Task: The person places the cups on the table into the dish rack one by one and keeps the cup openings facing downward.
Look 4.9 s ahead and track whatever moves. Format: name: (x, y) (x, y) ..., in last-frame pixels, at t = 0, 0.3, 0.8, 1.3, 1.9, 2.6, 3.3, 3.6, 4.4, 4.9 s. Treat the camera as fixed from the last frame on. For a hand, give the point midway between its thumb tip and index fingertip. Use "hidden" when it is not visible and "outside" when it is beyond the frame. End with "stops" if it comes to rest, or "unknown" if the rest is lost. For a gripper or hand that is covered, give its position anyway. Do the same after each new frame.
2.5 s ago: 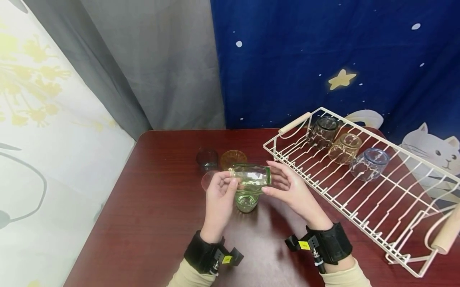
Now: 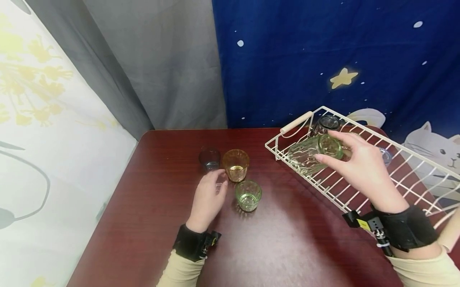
large green glass: (314, 153) (336, 154) (365, 158) (399, 167) (421, 175) (405, 182) (404, 182) (404, 181) (410, 180) (410, 180)
pink glass: (218, 180) (218, 180) (218, 180) (218, 180) (218, 180) (218, 180) (218, 180) (214, 179) (209, 178) (211, 172)
left hand: (229, 176) (228, 178) (228, 182) (229, 189) (229, 189) (229, 189) (228, 189) (225, 188) (217, 183) (214, 176)
right hand: (326, 144) (348, 142) (380, 144) (416, 152) (437, 157) (420, 167) (420, 166) (420, 164) (365, 158) (312, 159)

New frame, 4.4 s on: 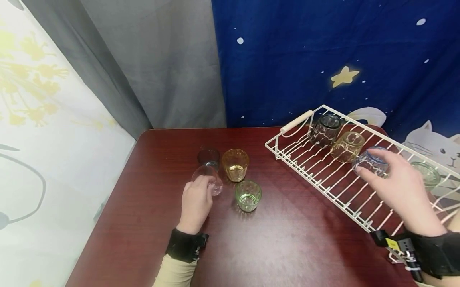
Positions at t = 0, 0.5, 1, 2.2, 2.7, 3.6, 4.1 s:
pink glass: (208, 179) (209, 174) (227, 174) (258, 177) (257, 176) (265, 165) (287, 144)
left hand: (217, 183) (214, 176) (227, 177) (251, 185) (251, 184) (250, 181) (256, 188)
right hand: (366, 158) (312, 159) (289, 163) (273, 174) (273, 174) (277, 156) (300, 134)

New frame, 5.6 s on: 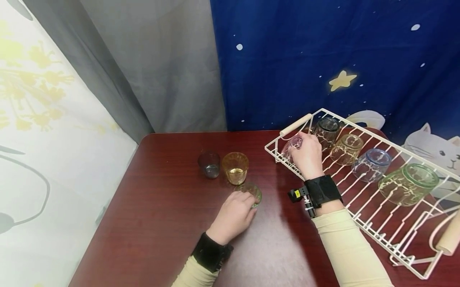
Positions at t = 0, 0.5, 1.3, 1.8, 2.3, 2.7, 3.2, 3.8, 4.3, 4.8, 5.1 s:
small green glass: (250, 195) (250, 195) (252, 196) (250, 200) (245, 186) (249, 179) (253, 177) (253, 176) (253, 176) (256, 175) (259, 173)
left hand: (261, 205) (261, 206) (259, 209) (255, 201) (248, 190) (246, 185) (244, 182) (245, 182) (246, 182) stops
right hand: (299, 139) (300, 141) (298, 143) (298, 145) (290, 151) (280, 161) (275, 167) (268, 174) (267, 175) (269, 174) (272, 171)

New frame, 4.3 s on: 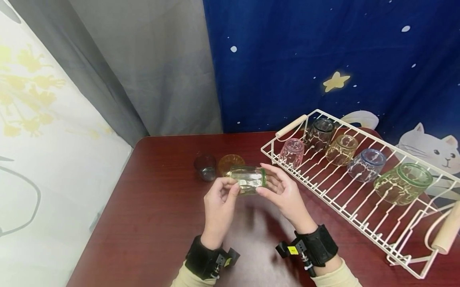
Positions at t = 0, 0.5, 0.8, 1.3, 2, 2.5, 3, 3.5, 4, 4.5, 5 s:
small green glass: (247, 179) (250, 179) (253, 177) (258, 173) (298, 157) (319, 158) (321, 163) (317, 164) (314, 168) stops
left hand: (242, 184) (244, 184) (245, 184) (248, 184) (235, 176) (219, 169) (218, 170) (218, 170) (216, 171) (215, 173) (211, 173)
right hand: (263, 177) (265, 175) (268, 173) (272, 166) (306, 148) (325, 147) (325, 153) (322, 157) (320, 159) (322, 160) (323, 156)

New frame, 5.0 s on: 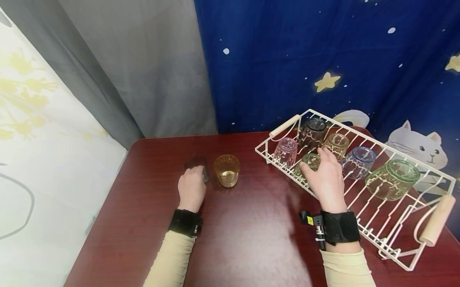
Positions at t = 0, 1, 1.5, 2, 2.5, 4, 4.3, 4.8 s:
smoky gray glass: (197, 166) (195, 161) (221, 165) (238, 172) (244, 175) (263, 166) (289, 159) (338, 159)
left hand: (206, 174) (198, 165) (217, 167) (232, 175) (239, 178) (244, 175) (241, 171) (233, 170)
right hand: (316, 155) (283, 159) (267, 166) (259, 171) (257, 173) (279, 163) (304, 156) (350, 156)

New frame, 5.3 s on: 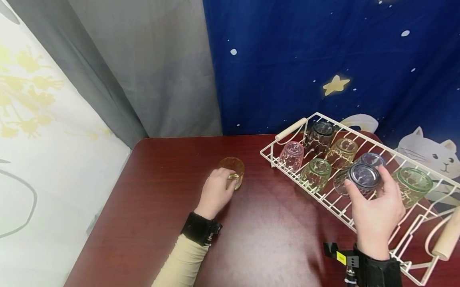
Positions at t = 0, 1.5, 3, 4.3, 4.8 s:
smoky gray glass: (357, 179) (341, 190) stops
amber glass: (232, 172) (233, 170) (236, 168) (266, 180) (266, 179)
left hand: (239, 177) (240, 179) (231, 169) (248, 182) (248, 182)
right hand: (368, 173) (351, 184) (303, 169) (271, 177) (272, 177)

